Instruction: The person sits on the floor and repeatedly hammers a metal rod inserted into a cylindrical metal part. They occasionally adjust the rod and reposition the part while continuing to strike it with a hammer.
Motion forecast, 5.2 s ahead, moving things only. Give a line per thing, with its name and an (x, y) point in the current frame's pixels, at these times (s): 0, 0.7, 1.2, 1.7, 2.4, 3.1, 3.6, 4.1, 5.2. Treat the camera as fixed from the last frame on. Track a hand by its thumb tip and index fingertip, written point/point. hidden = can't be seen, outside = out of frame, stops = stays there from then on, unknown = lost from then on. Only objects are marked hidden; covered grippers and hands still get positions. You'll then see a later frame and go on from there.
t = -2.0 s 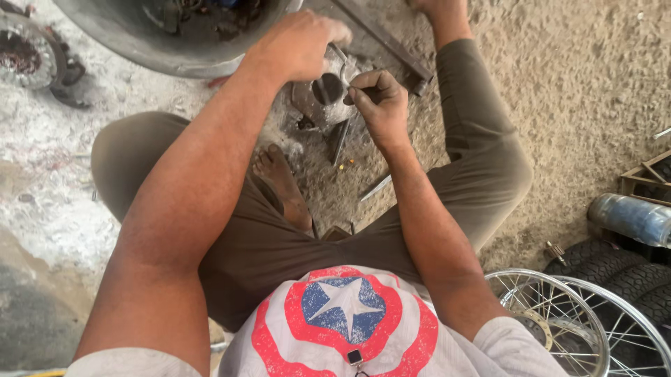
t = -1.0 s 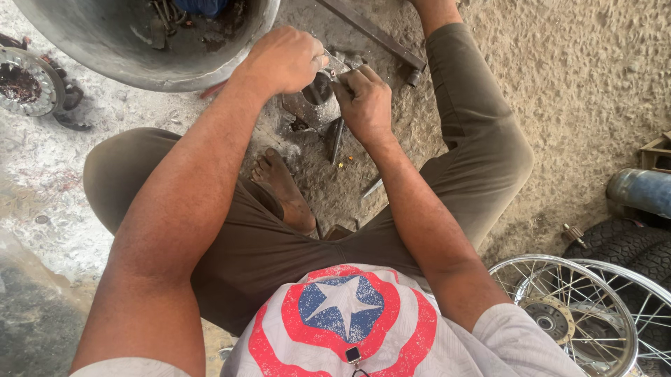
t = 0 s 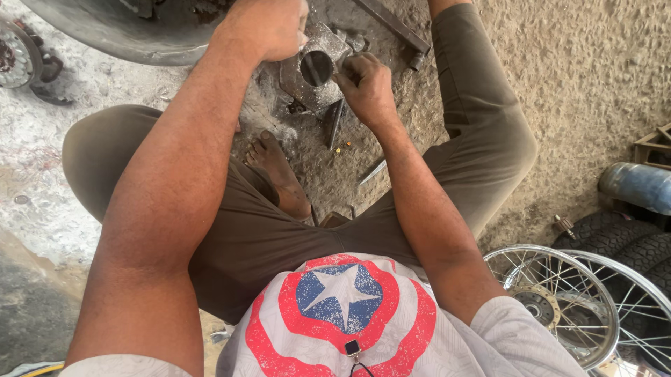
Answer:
left hand: (304, 42)/(294, 40) (295, 46)/(303, 38) (288, 47)/(295, 45) (304, 62)/(303, 41) (322, 66)/(321, 52) (323, 7)/(312, 21) (321, 21)/(309, 27) unknown
right hand: (336, 75)/(345, 74) (332, 83)/(335, 84) (336, 88)/(339, 87) (344, 77)/(345, 47) (344, 59)/(347, 55) (355, 62)/(355, 50) (336, 87)/(335, 85) stops

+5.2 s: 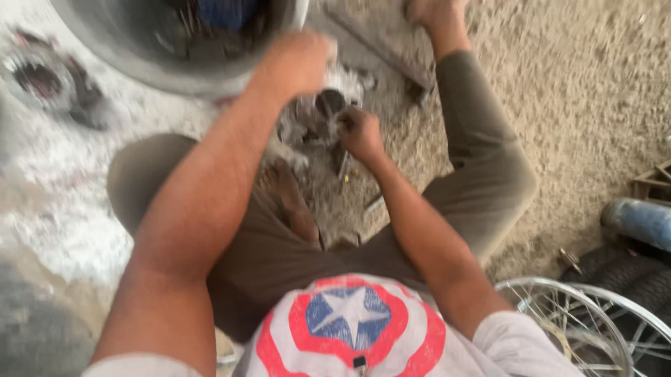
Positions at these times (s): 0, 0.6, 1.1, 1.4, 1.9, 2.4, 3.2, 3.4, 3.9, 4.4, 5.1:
short thin metal rod: hidden (344, 81) (340, 72) (340, 64) (339, 58) (331, 68) (327, 93) (335, 97) (335, 89) (336, 79) (333, 73)
left hand: (325, 76)/(329, 66) (342, 93)/(349, 83) (345, 81)/(353, 79) (349, 67)/(347, 71) (346, 60)/(347, 72) (339, 80)/(320, 81) (325, 116)/(319, 101) (328, 111)/(323, 93) (321, 90)/(313, 69) (337, 86)/(326, 76) (332, 82)/(341, 74)
right hand: (344, 115)/(345, 114) (366, 93)/(366, 83) (365, 94)/(363, 87) (365, 95)/(362, 89) (360, 96)/(357, 90) (360, 95)/(356, 91) (337, 105)/(337, 96) (338, 107)/(341, 106) (338, 119)/(341, 118) (340, 103)/(349, 100) (363, 117)/(366, 115)

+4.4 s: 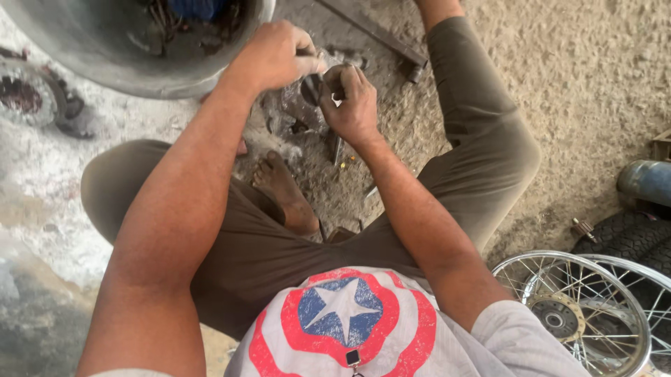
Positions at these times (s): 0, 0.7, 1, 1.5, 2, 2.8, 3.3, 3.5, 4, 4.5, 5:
ball-peen hammer: (339, 150) (339, 150) (353, 107) (388, 81) (463, 33) (352, 35) (369, 25) (360, 41) (345, 64) (357, 53) (343, 67)
short thin metal rod: (318, 63) (313, 56) (303, 50) hidden hidden hidden hidden (311, 67) (311, 71) (314, 68) (317, 65)
left hand: (320, 70)/(307, 60) (313, 66)/(322, 57) (302, 57)/(306, 49) (305, 71)/(311, 63) (311, 67)/(309, 62) (315, 70)/(310, 68) (311, 73)/(307, 69) (310, 72)/(307, 68) (311, 76)/(307, 66) (314, 75)/(318, 63) (320, 74)/(313, 63)
right hand: (326, 88)/(334, 84) (354, 100)/(357, 97) (335, 132)/(343, 121) (359, 90)/(362, 94) (379, 96)/(376, 110) (351, 97)/(350, 112) (356, 102)/(354, 114) (357, 96)/(354, 110) (337, 105)/(340, 119) (349, 95)/(350, 112) (344, 106)/(345, 121)

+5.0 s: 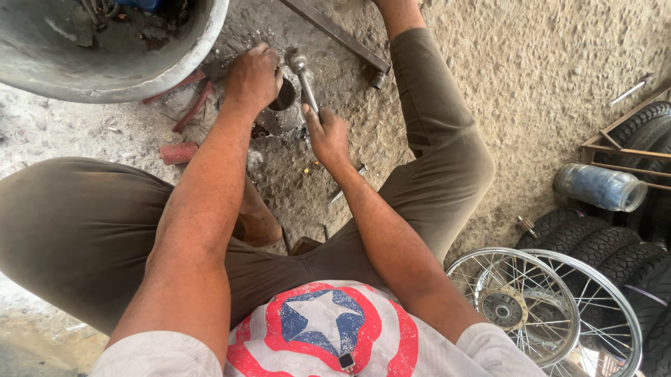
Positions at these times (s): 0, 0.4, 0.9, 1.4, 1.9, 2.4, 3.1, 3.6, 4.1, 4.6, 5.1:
ball-peen hammer: (307, 89) (304, 92) (314, 83) (308, 88) (314, 85) (302, 104) (290, 91) stops
left hand: (281, 74)/(273, 62) (281, 76)/(274, 60) (279, 74)/(274, 62) (276, 76)/(273, 65) (275, 76)/(272, 65) (269, 75)/(268, 57) (258, 70)/(254, 53) (254, 66)/(247, 60) (256, 68)/(249, 58) (254, 71)/(247, 61) (256, 74)/(250, 57)
right hand: (307, 109)/(308, 124) (304, 109)/(306, 125) (309, 103)/(309, 119) (305, 105)/(307, 120) (306, 101)/(308, 120) (291, 113)/(298, 119) (282, 105)/(290, 125) (281, 105)/(287, 123) (279, 104)/(286, 122) stops

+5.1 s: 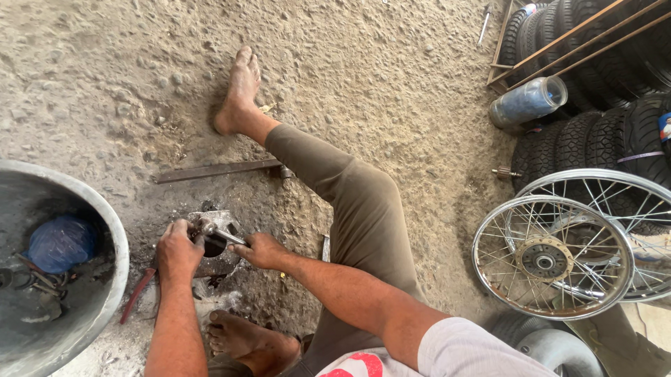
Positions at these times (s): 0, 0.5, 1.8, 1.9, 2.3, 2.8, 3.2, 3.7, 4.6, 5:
ball-peen hammer: (226, 237) (226, 237) (233, 226) (238, 213) (256, 224) (287, 277) stops
short thin metal rod: hidden hidden (196, 222) (197, 218) (202, 229) (240, 209) hidden hidden hidden hidden
left hand: (203, 238)/(191, 231) (196, 236)/(191, 233) (197, 228)/(190, 228) (197, 224)/(192, 223) (213, 223)/(209, 221) (234, 235)/(219, 228) (177, 244)/(165, 244) (206, 228)/(185, 231) (203, 228)/(181, 231) (202, 230)/(179, 231)
right hand: (230, 249)/(247, 257) (231, 251)/(246, 259) (237, 236)/(246, 240) (243, 228)/(251, 231) (250, 227)/(261, 219) (243, 216)/(242, 210) (234, 235)/(235, 229) (236, 232)/(233, 230) (230, 238)/(231, 237) (231, 243)/(231, 241)

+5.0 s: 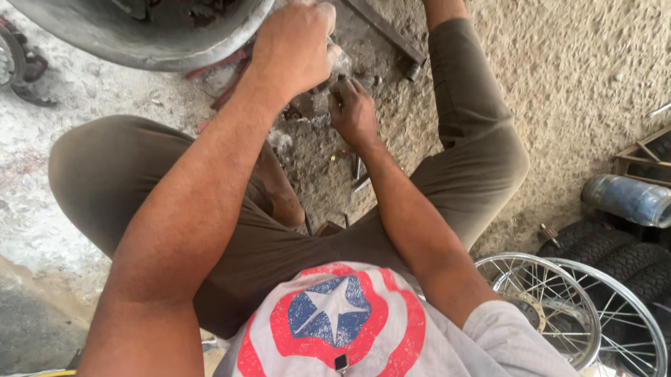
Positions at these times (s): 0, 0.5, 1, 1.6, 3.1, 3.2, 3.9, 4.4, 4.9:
ball-peen hammer: (358, 164) (358, 164) (358, 164) (358, 164) (361, 103) (361, 103) (373, 54) (346, 55) (337, 69)
left hand: (339, 54)/(322, 34) (325, 53)/(311, 40) (323, 55)/(308, 41) (318, 58)/(302, 46) (318, 53)/(320, 48) (314, 50)/(316, 45) (303, 50)/(305, 42) (299, 48)/(306, 42) (310, 58)/(307, 35)
right hand: (331, 90)/(334, 88) (333, 90)/(332, 87) (327, 96)/(331, 93) (334, 93)/(331, 92) (352, 108)/(368, 100) (353, 113)/(367, 103) (370, 75)/(379, 72) (349, 78)/(358, 79) (339, 82)/(348, 84)

